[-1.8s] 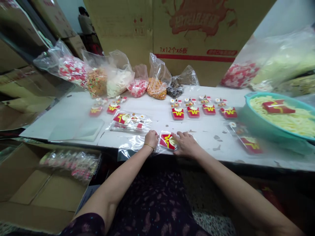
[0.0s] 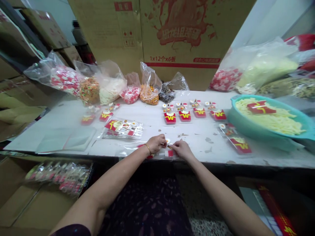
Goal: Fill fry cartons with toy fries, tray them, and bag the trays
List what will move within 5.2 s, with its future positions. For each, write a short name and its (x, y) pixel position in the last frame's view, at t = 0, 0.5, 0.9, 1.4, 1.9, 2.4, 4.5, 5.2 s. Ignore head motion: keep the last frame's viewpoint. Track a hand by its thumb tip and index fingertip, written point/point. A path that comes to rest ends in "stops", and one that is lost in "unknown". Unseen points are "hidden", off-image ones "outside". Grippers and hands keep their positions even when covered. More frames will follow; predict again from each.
clear tray with red fry carton: (157, 150) (145, 149) (136, 148) (116, 126) (103, 151) (13, 199) hidden hidden
clear plastic bag: (148, 151) (145, 149) (134, 149) (116, 126) (103, 151) (13, 199) hidden hidden
stack of bagged fry trays: (123, 128) (123, 128) (123, 128) (123, 133) (117, 156) (40, 196) hidden hidden
clear tray with red fry carton: (108, 113) (108, 113) (108, 113) (108, 113) (108, 113) (108, 113) (108, 113) (135, 128)
clear tray with red fry carton: (90, 117) (90, 117) (90, 117) (90, 117) (90, 117) (90, 117) (90, 117) (110, 116)
left hand: (162, 145)/(166, 147) (162, 139)/(166, 134) (101, 148)/(99, 144) (106, 131)/(108, 132) (98, 149)/(95, 144) (8, 197)/(27, 186) outside/(2, 174) (109, 124)/(105, 113)
right hand: (171, 145)/(173, 149) (172, 142)/(170, 146) (147, 156)/(138, 137) (120, 123)/(119, 118) (108, 147)/(107, 135) (42, 199)/(11, 219) (99, 122)/(98, 116) (117, 134)/(123, 125)

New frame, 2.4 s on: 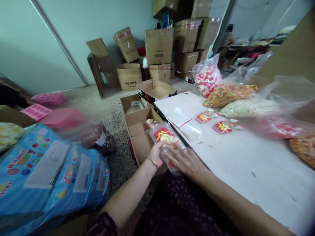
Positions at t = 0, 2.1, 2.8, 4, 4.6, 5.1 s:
clear tray with red fry carton: (226, 127) (226, 127) (255, 172) hidden outside outside
clear plastic bag: hidden hidden hidden (185, 124) (253, 183) (241, 177)
clear tray with red fry carton: (206, 116) (206, 116) (228, 131) (301, 200) stops
left hand: (167, 140)/(172, 141) (149, 112)/(147, 113) (223, 139)/(225, 125) (194, 130)/(193, 128) (256, 196)/(253, 196) (262, 200)/(261, 202)
right hand: (177, 160)/(164, 154) (222, 132)/(222, 125) (234, 159)/(244, 154) unknown

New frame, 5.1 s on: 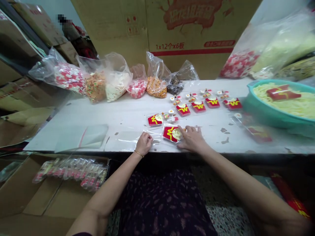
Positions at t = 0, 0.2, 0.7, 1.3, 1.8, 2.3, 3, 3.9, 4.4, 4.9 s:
clear tray with red fry carton: (178, 134) (177, 135) (171, 139) (165, 144) (162, 145) (160, 147) (142, 145) (126, 117) stops
clear plastic bag: (137, 138) (135, 142) (133, 143) (127, 144) (129, 145) (132, 148) (140, 145) (126, 117) stops
clear tray with red fry carton: (162, 119) (162, 119) (162, 119) (162, 119) (162, 119) (162, 119) (162, 119) (174, 135) stops
left hand: (151, 138)/(151, 140) (148, 136)/(149, 138) (148, 137)/(148, 135) (144, 133)/(144, 134) (141, 137)/(145, 131) (152, 143)/(155, 145) (162, 138)/(165, 138) (129, 125)/(132, 112) (99, 134)/(99, 136) (105, 135)/(105, 136)
right hand: (177, 146)/(178, 126) (176, 146)/(177, 126) (173, 151)/(170, 130) (170, 154)/(165, 135) (168, 155)/(159, 136) (164, 157)/(156, 138) (158, 142)/(158, 145) (178, 142)/(175, 126) (179, 143)/(178, 128) (179, 142)/(178, 128)

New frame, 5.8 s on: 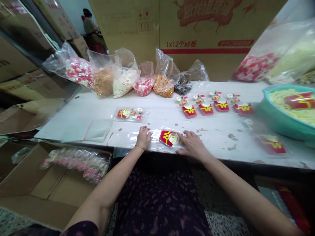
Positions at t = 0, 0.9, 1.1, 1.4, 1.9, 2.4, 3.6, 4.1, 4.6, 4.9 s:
clear tray with red fry carton: (175, 139) (164, 143) (163, 146) (162, 145) (160, 143) (152, 144) (130, 115) stops
clear plastic bag: (140, 139) (129, 141) (129, 143) (131, 145) (141, 146) (151, 144) (130, 115) stops
clear tray with red fry carton: (188, 108) (188, 108) (188, 108) (188, 108) (188, 108) (188, 108) (178, 124) (180, 125) (183, 130) (185, 133)
left hand: (152, 133)/(152, 133) (145, 134)/(147, 137) (145, 134)/(147, 134) (148, 142)/(153, 140) (160, 142)/(160, 143) (170, 143)/(171, 130) (111, 126)/(107, 118) (120, 119)/(120, 113) (101, 129)/(100, 130) (100, 131)/(100, 132)
right hand: (177, 151)/(177, 133) (171, 155)/(166, 137) (171, 156)/(164, 138) (172, 154)/(163, 137) (176, 136)/(176, 137) (173, 139)/(171, 140) (181, 133)/(174, 116) (178, 134)/(173, 119) unknown

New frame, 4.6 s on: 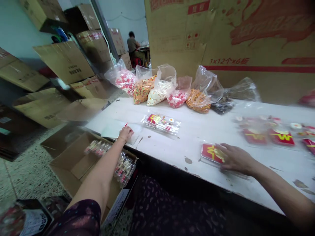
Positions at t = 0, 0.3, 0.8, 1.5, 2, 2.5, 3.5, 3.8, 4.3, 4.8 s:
clear tray with red fry carton: (220, 154) (222, 159) (231, 166) (219, 160) (212, 163) (207, 167) (200, 163) (201, 163) (188, 162) (190, 159)
clear plastic bag: (123, 132) (123, 132) (167, 152) (168, 153) (165, 153) (164, 153) (163, 153) (167, 156) (184, 161) (187, 158)
left hand: (132, 132)/(132, 132) (132, 134)/(132, 134) (187, 157)/(187, 158) (190, 156)/(189, 154) (183, 150)/(184, 144) (183, 145)/(183, 148) (185, 154)/(187, 155) (187, 153)/(189, 156) (217, 158)/(220, 162) (192, 167)/(191, 148)

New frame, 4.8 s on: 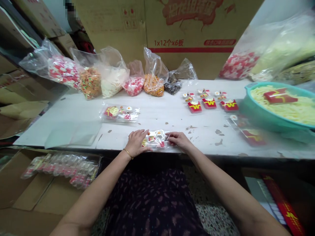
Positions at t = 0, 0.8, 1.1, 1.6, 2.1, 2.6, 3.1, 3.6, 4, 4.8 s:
clear tray with red fry carton: (150, 140) (149, 142) (149, 142) (121, 117) (118, 111) stops
clear plastic bag: (149, 140) (148, 142) (148, 142) (120, 118) (118, 111) stops
clear tray with red fry carton: (193, 104) (193, 104) (193, 104) (193, 104) (193, 104) (192, 103) (184, 123) (178, 130) (169, 138) (162, 143)
clear plastic bag: hidden hidden hidden hidden (76, 136) (87, 135) (135, 138) (133, 137) (129, 142) (122, 140)
left hand: (151, 147)/(149, 130) (153, 154)/(149, 133) (153, 155)/(149, 133) (97, 148)/(88, 141) (93, 135)/(89, 130) (105, 135)/(103, 138) (153, 140)/(152, 136) (148, 135)/(148, 137) (150, 134)/(150, 135) (144, 131)/(145, 134)
right hand: (167, 138)/(165, 135) (166, 140)/(163, 140) (164, 142)/(164, 134) (133, 128)/(127, 111) (129, 118)/(129, 104) (175, 111)/(175, 106) (174, 133)/(171, 122) (179, 139)/(176, 121) (170, 150)/(165, 131) (167, 153)/(156, 137)

